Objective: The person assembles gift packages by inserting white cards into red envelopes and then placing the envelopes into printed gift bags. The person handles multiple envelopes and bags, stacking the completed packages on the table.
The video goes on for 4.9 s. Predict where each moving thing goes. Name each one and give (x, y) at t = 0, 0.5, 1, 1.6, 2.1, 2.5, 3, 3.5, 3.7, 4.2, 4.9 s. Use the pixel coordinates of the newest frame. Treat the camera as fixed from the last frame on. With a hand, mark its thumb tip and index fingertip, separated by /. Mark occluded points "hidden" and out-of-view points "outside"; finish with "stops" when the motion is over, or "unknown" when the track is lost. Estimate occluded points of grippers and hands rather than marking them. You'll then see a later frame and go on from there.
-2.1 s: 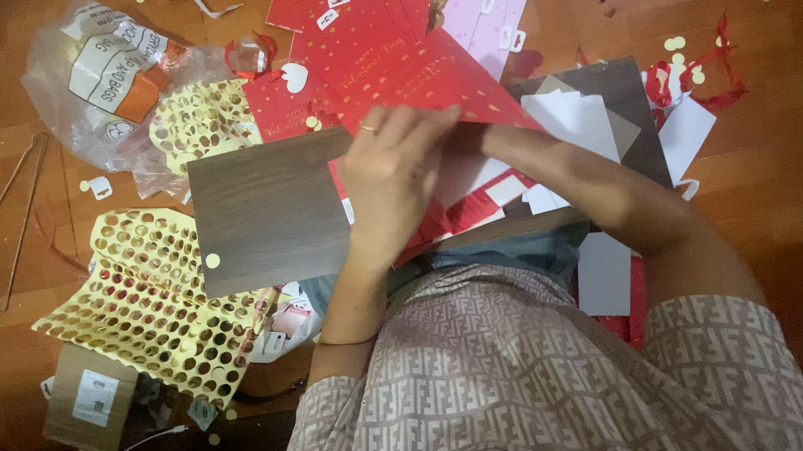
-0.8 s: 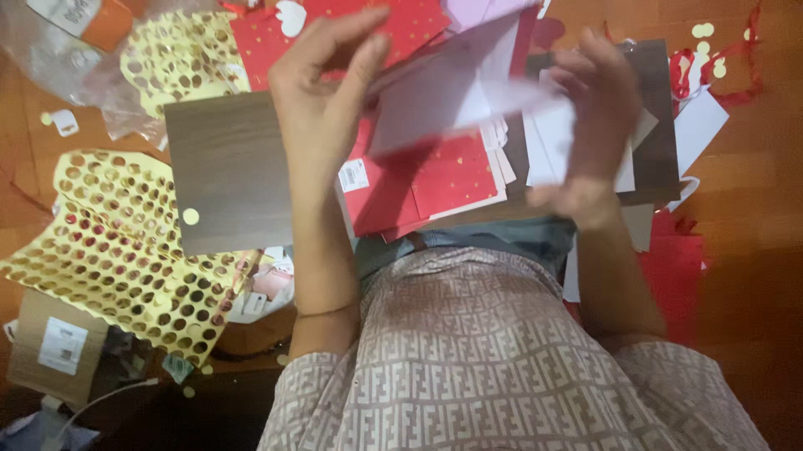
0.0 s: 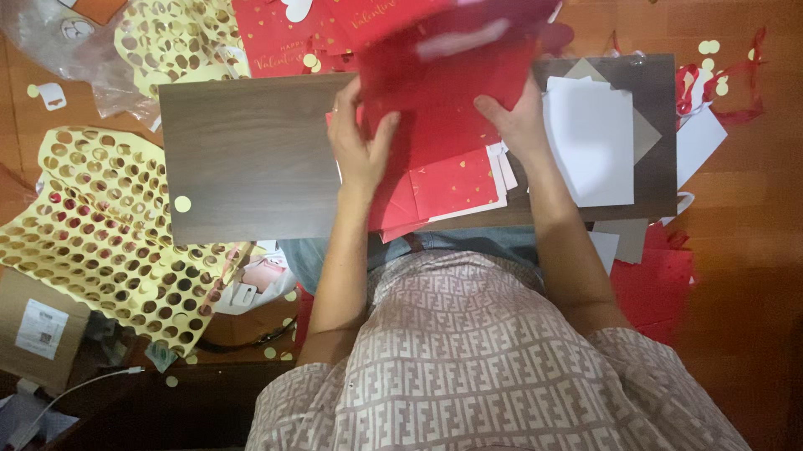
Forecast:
red Valentine's Day gift bag: (442, 69) (420, 59) (375, 14) stops
red Valentine's Day gift bag: (433, 188) (433, 188) (433, 188) (433, 188) (404, 159) (394, 142) (498, 125) (443, 79) (442, 66) (461, 95) (539, 87)
left hand: (398, 111)/(365, 74) (411, 112)/(345, 78) (413, 121)/(390, 89) (476, 158)/(474, 135) (471, 162)/(448, 147) (443, 149)/(439, 138) (525, 221)/(541, 196) (445, 143)/(469, 107) (435, 128)/(452, 95) (479, 128)/(482, 120) (545, 139)/(542, 137)
right hand: (475, 100)/(498, 59) (493, 79)/(500, 52) unknown

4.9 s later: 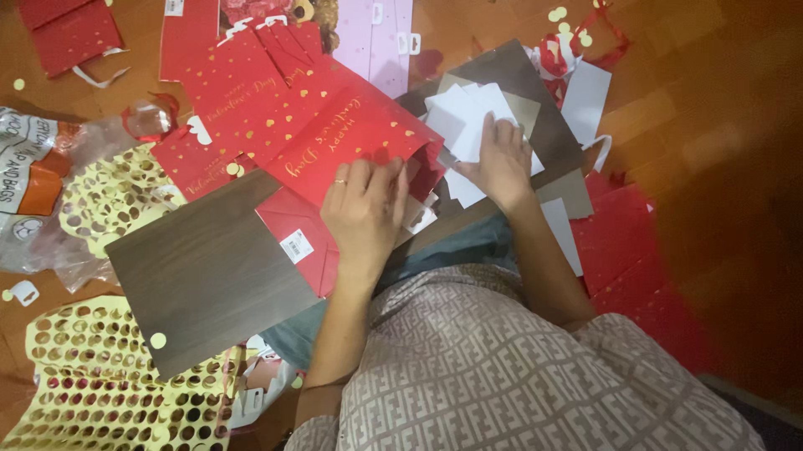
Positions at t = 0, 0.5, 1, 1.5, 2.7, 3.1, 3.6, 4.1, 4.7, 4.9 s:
red Valentine's Day gift bag: (351, 140) (356, 145) (322, 154) (305, 141) (322, 146) (327, 151) (283, 161) (303, 141) stops
white card with grey-brown back: (492, 125) (496, 124) (484, 113) (352, 171) hidden hidden hidden hidden hidden hidden
left hand: (400, 168)/(394, 169) (403, 172)/(396, 174) (322, 126)/(310, 134) (311, 127)/(300, 124) (283, 135)/(279, 136) (292, 151)/(289, 144) (240, 165)/(211, 132) (244, 184)/(200, 146) (286, 181)/(260, 163) (299, 184)/(259, 170)
right hand: (456, 171)/(492, 115) (461, 169)/(498, 111) (448, 157)/(480, 76) (376, 163)/(357, 124) (276, 175)/(269, 149) (318, 206)/(309, 172) (406, 207)/(399, 95) (385, 157)/(392, 68) (370, 154)/(372, 108) (364, 150)/(367, 110)

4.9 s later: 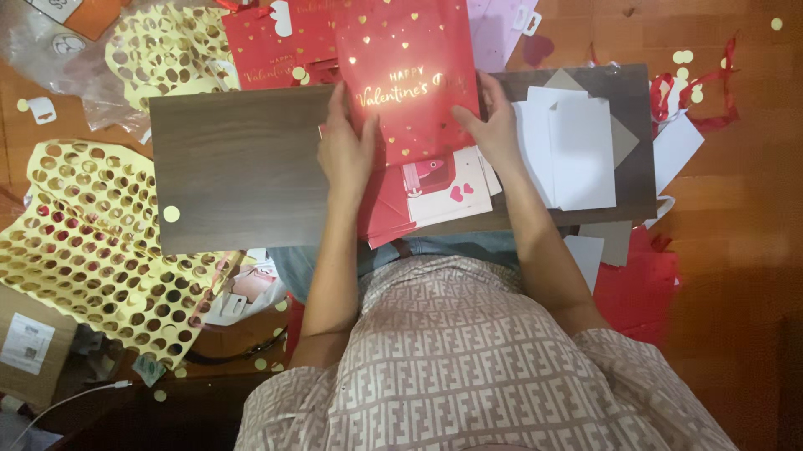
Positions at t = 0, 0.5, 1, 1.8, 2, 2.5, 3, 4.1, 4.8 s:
red Valentine's Day gift bag: (408, 75) (395, 69) (404, 86) (443, 52) (373, 34) (382, 26) stops
pale pink 'Packed with Love' gift bag: (420, 194) (420, 194) (420, 194) (420, 194) (420, 194) (420, 194) (420, 194) (420, 194) (408, 160)
left hand: (373, 117)/(339, 86) (357, 110)/(322, 87) (377, 118)/(396, 106) (357, 119)/(368, 90) (380, 123)/(380, 105) (423, 139)/(431, 132) (446, 154)/(450, 147) (448, 155)/(451, 149) (453, 159)/(450, 147)
right hand: (454, 110)/(473, 69) (455, 125)/(463, 111) (436, 156)/(461, 130) (528, 38)/(548, 16) (479, 22)/outside (478, 130)/(488, 106) (463, 157)/(479, 125) (458, 150)/(458, 130) (452, 148)/(459, 124)

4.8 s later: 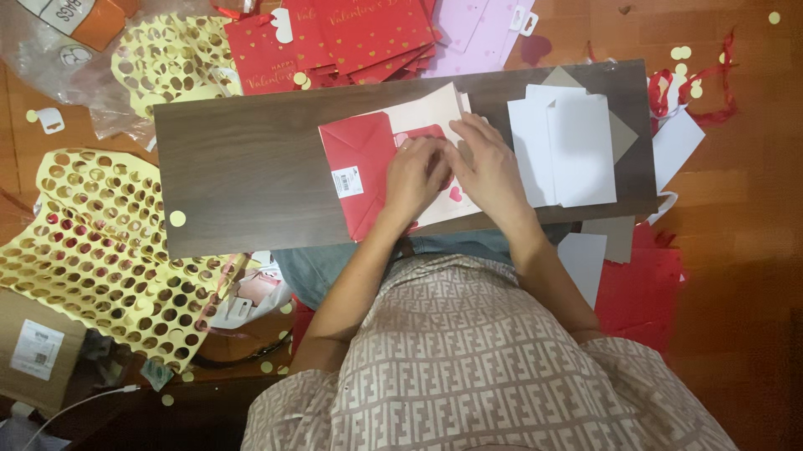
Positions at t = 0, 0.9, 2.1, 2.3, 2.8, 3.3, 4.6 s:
pale pink 'Packed with Love' gift bag: (404, 160) (400, 165) (376, 107) (379, 107) (412, 101) (413, 105) (433, 108)
left hand: (450, 160)/(447, 147) (446, 161)/(435, 165) (426, 160)/(424, 143) (424, 151)/(430, 130) (439, 158)/(444, 138) (424, 159)/(435, 136) (460, 156)/(478, 128)
right hand: (449, 148)/(456, 124) (458, 155)/(452, 144) (424, 159)/(422, 144) (493, 142)/(489, 130) (523, 165)/(600, 126) (585, 147)/(618, 117) (435, 132)/(435, 126)

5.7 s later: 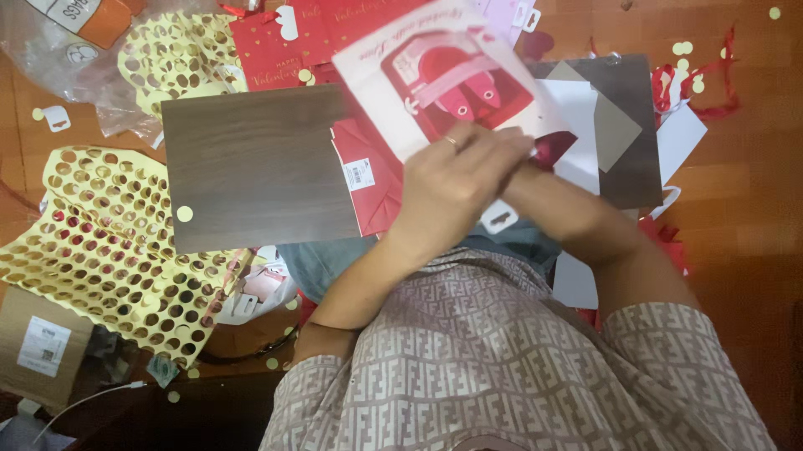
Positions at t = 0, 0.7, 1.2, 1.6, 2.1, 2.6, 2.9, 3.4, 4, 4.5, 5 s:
pale pink 'Packed with Love' gift bag: (452, 90) (441, 137) (425, 101) (422, 93) (417, 76) (425, 74) (468, 70) (420, 46) (382, 10) stops
pale pink 'Packed with Love' gift bag: (383, 182) (383, 182) (383, 182) (383, 182) (383, 182) (383, 182) (383, 182) (383, 182) (383, 182) (383, 182) (422, 153)
left hand: (498, 168)/(518, 137) (406, 72)/(412, 54) (311, 81)/(344, 46) (368, 126)/(340, 82) (410, 145)/(357, 104) (445, 147)/(429, 130) (416, 138)/(419, 122) (404, 127)/(349, 98) (469, 171)/(462, 129) (476, 168)/(451, 123) (488, 183)/(447, 122)
right hand: (429, 131)/(434, 114) (518, 204)/(585, 56) (455, 117)/(479, 58) (445, 121)/(467, 71) (449, 106)/(492, 50) (469, 117)/(471, 81) (500, 101)/(528, 73) (487, 61)/(490, 37) (488, 74)/(484, 62) (474, 141)/(488, 107) (477, 138)/(465, 132)

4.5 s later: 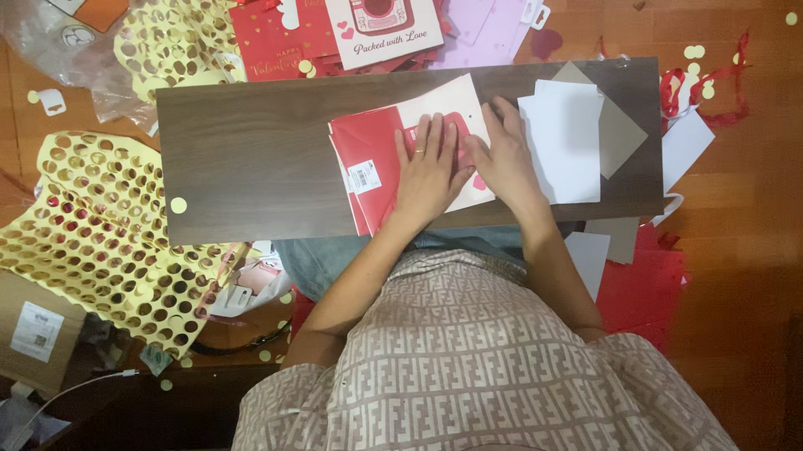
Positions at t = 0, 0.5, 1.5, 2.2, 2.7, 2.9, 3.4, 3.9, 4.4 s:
pale pink 'Packed with Love' gift bag: (412, 157) (411, 159) (437, 136) (412, 75) (537, 87) (553, 108) (565, 134) (568, 123) (582, 127)
white card with grey-brown back: (567, 142) (567, 142) (567, 142) (567, 142) (567, 142) (567, 142) (567, 142) (567, 142) (583, 129)
left hand: (472, 169)/(447, 123) (483, 185)/(443, 121) (459, 179)/(457, 174) (418, 125)/(427, 95) (501, 148)/(514, 123) (524, 177)/(547, 145) (523, 187)/(544, 160) (517, 177)/(538, 149) (517, 173)/(539, 150)
right hand: (470, 141)/(485, 107) (473, 139)/(461, 132) (426, 155)/(423, 131) (420, 135)/(418, 111) (544, 127)/(553, 113) (549, 155)/(583, 127) (533, 173)/(587, 135) (535, 174)/(591, 131) (542, 174)/(593, 129)

